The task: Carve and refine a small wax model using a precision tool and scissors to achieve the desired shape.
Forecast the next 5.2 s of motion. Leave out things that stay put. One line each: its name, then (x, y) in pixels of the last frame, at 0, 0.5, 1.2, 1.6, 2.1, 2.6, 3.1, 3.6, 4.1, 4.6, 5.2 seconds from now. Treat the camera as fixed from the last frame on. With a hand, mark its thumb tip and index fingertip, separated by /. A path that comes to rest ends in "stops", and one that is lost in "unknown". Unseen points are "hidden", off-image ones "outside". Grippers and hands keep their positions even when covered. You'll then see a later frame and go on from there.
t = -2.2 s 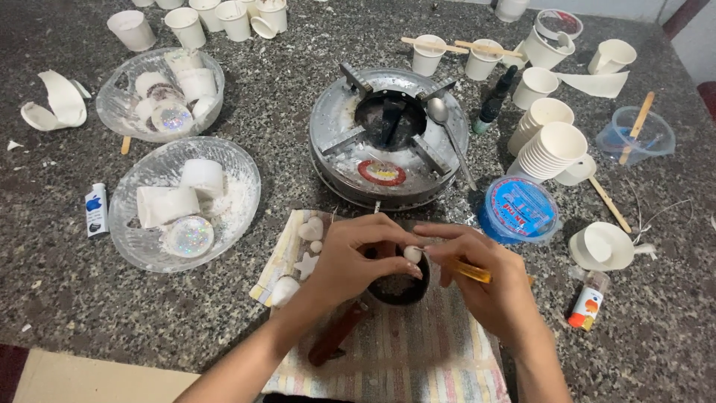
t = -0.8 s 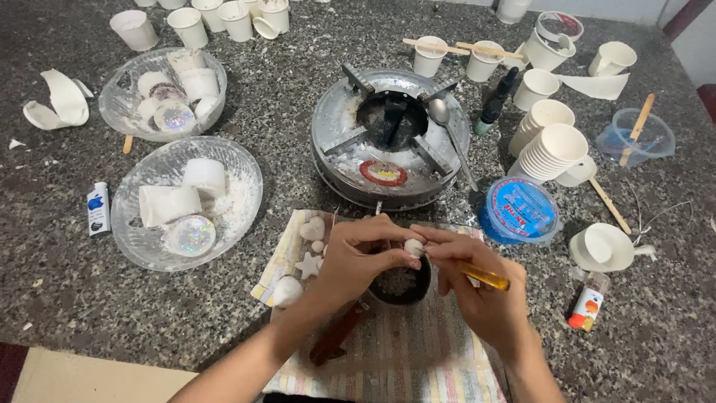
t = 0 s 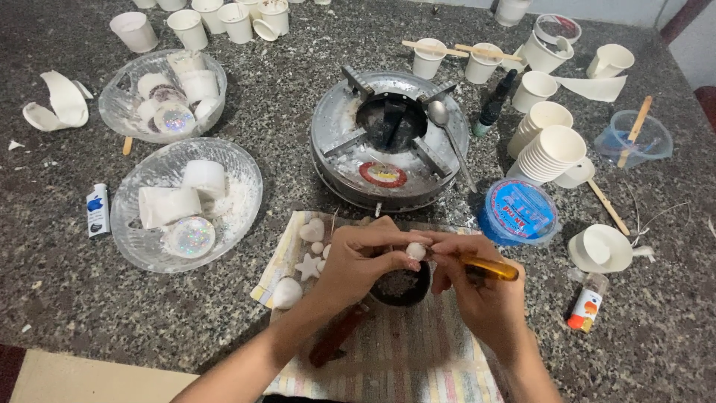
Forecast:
orange-handled scissors: (477, 265) (467, 275) (478, 258) (476, 264) (471, 260) (467, 261) (461, 258) (466, 261) (460, 269) (472, 260) (470, 267)
left hand: (420, 261)/(423, 237) (415, 252)/(419, 236) (420, 257)/(418, 233) (419, 251)/(419, 237) (416, 250)/(419, 234) (417, 259)/(417, 244) (416, 264)/(409, 250) (411, 256)/(414, 244) (404, 245)/(410, 247) (410, 260)/(413, 230) (418, 265)/(413, 249)
right hand: (448, 255)/(442, 252) (439, 264)/(430, 260) (438, 252)/(438, 249) (441, 255)/(435, 253) (440, 255)/(434, 251) (438, 256)/(435, 258) (433, 259)/(430, 260) (435, 256)/(434, 257) (429, 263)/(422, 269) (440, 253)/(438, 258) (435, 258)/(430, 259)

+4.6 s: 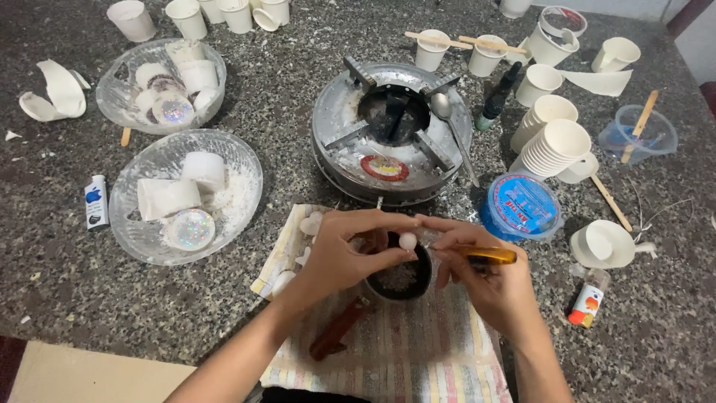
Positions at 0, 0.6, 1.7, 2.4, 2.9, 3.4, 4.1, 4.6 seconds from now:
small white wax ball: (407, 241) (412, 248) (419, 251) (423, 245) (415, 247) (412, 244) stops
orange-handled scissors: (477, 254) (474, 261) (483, 272) (484, 260) (480, 258) (473, 252) (481, 254) (471, 255)
left hand: (414, 253)/(417, 223) (422, 259)/(417, 243) (426, 267)/(426, 238) (426, 258)/(428, 230) (424, 261)/(416, 239) (422, 257)/(415, 234) stops
right hand: (444, 247)/(441, 252) (439, 251)/(434, 253) (447, 256)/(445, 260) (445, 250)/(441, 245) (440, 252)/(431, 238) (438, 248)/(425, 242) (443, 249)/(433, 243) (439, 247)/(428, 246)

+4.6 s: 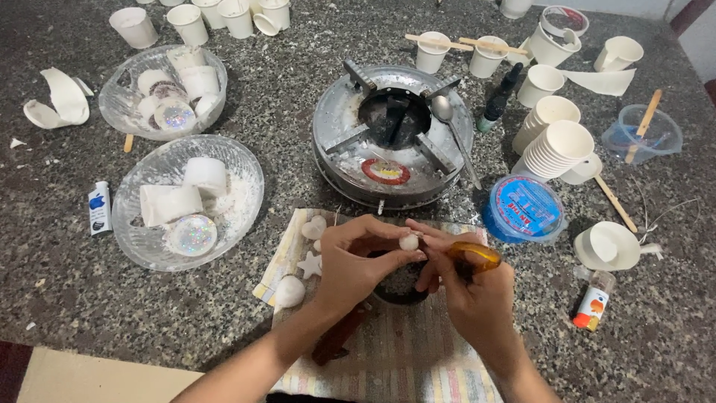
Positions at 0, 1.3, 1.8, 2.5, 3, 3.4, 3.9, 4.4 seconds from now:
orange-handled scissors: (468, 256) (476, 263) (474, 270) (480, 260) (478, 259) (460, 265) (458, 265) (454, 279)
right hand: (436, 248)/(425, 248) (439, 256)/(435, 253) (441, 262)/(435, 262) (450, 252)/(446, 255) (448, 251)/(444, 254) (436, 260)/(425, 258) (438, 258)/(427, 255) (451, 280)/(429, 273)

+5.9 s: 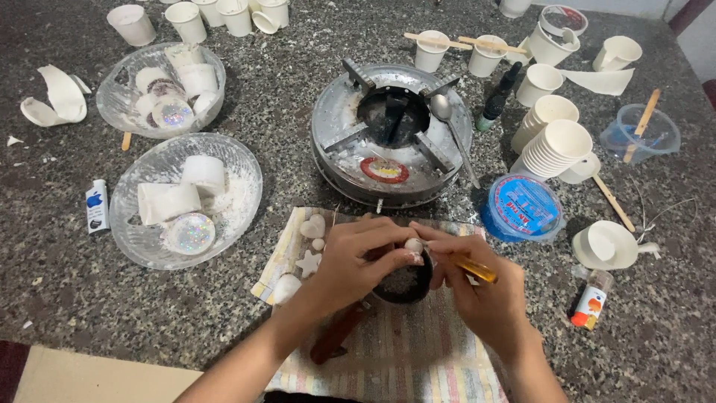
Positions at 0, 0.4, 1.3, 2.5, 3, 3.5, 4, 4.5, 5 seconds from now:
orange-handled scissors: (469, 268) (460, 284) (475, 268) (461, 282) (459, 286) (472, 265) (472, 272) (460, 270) (456, 254)
right hand: (447, 254)/(435, 254) (441, 263)/(429, 259) (447, 256)/(439, 255) (446, 270)/(429, 261) (457, 284)/(427, 268) (446, 256)/(438, 260) (447, 256)/(436, 262) (438, 258)/(425, 258) (436, 255)/(429, 250)

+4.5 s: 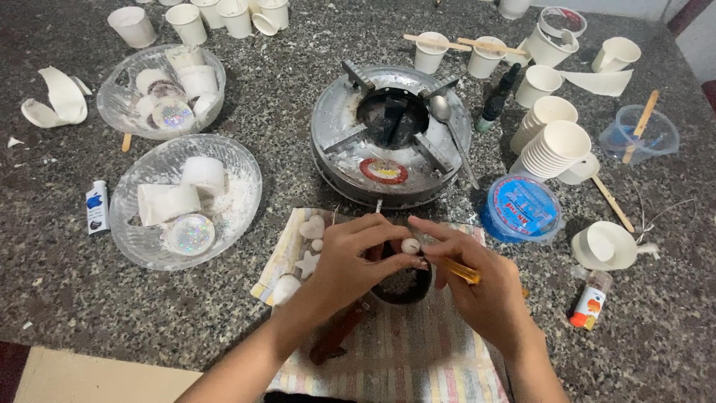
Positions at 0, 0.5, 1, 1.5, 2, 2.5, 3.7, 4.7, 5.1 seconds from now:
orange-handled scissors: (458, 270) (454, 254) (450, 254) (452, 254) (457, 247) (455, 260) (474, 264) (477, 263) (474, 268)
left hand: (420, 258)/(410, 239) (412, 245)/(403, 236) (412, 242)/(407, 233) (415, 245)/(406, 237) (415, 244)/(410, 236) (414, 246)/(411, 236) (414, 245)/(426, 237) (418, 250)/(428, 231) (417, 252)/(423, 231)

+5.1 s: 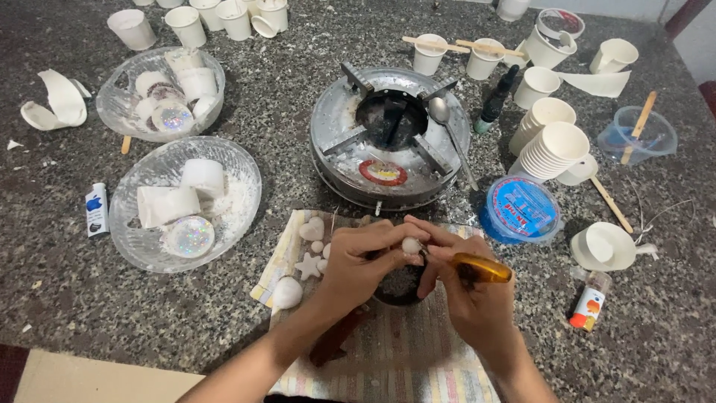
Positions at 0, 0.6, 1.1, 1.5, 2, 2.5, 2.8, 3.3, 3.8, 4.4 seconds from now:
small white wax ball: (411, 245) (407, 242) (408, 240) (404, 239) (392, 244) (397, 249) (396, 251) (399, 242) (402, 238) (398, 218)
orange-handled scissors: (472, 268) (466, 271) (464, 270) (460, 265) (447, 257) (453, 255) (451, 251) (480, 264) (494, 254) (480, 248)
left hand: (416, 252)/(422, 231) (413, 248)/(419, 228) (415, 248)/(420, 233) (410, 248)/(415, 226) (409, 260)/(394, 238) (409, 254)/(399, 241) (412, 257)/(396, 242) (414, 254)/(409, 233) (417, 254)/(408, 237) (405, 218)/(421, 222)
right hand: (442, 259)/(430, 257) (435, 260)/(427, 262) (438, 260)/(431, 261) (432, 260)/(425, 256) (426, 259)/(422, 255) (425, 258)/(438, 268) (425, 255)/(436, 261) (436, 256)/(453, 275) (443, 263)/(470, 263) (442, 253)/(450, 251)

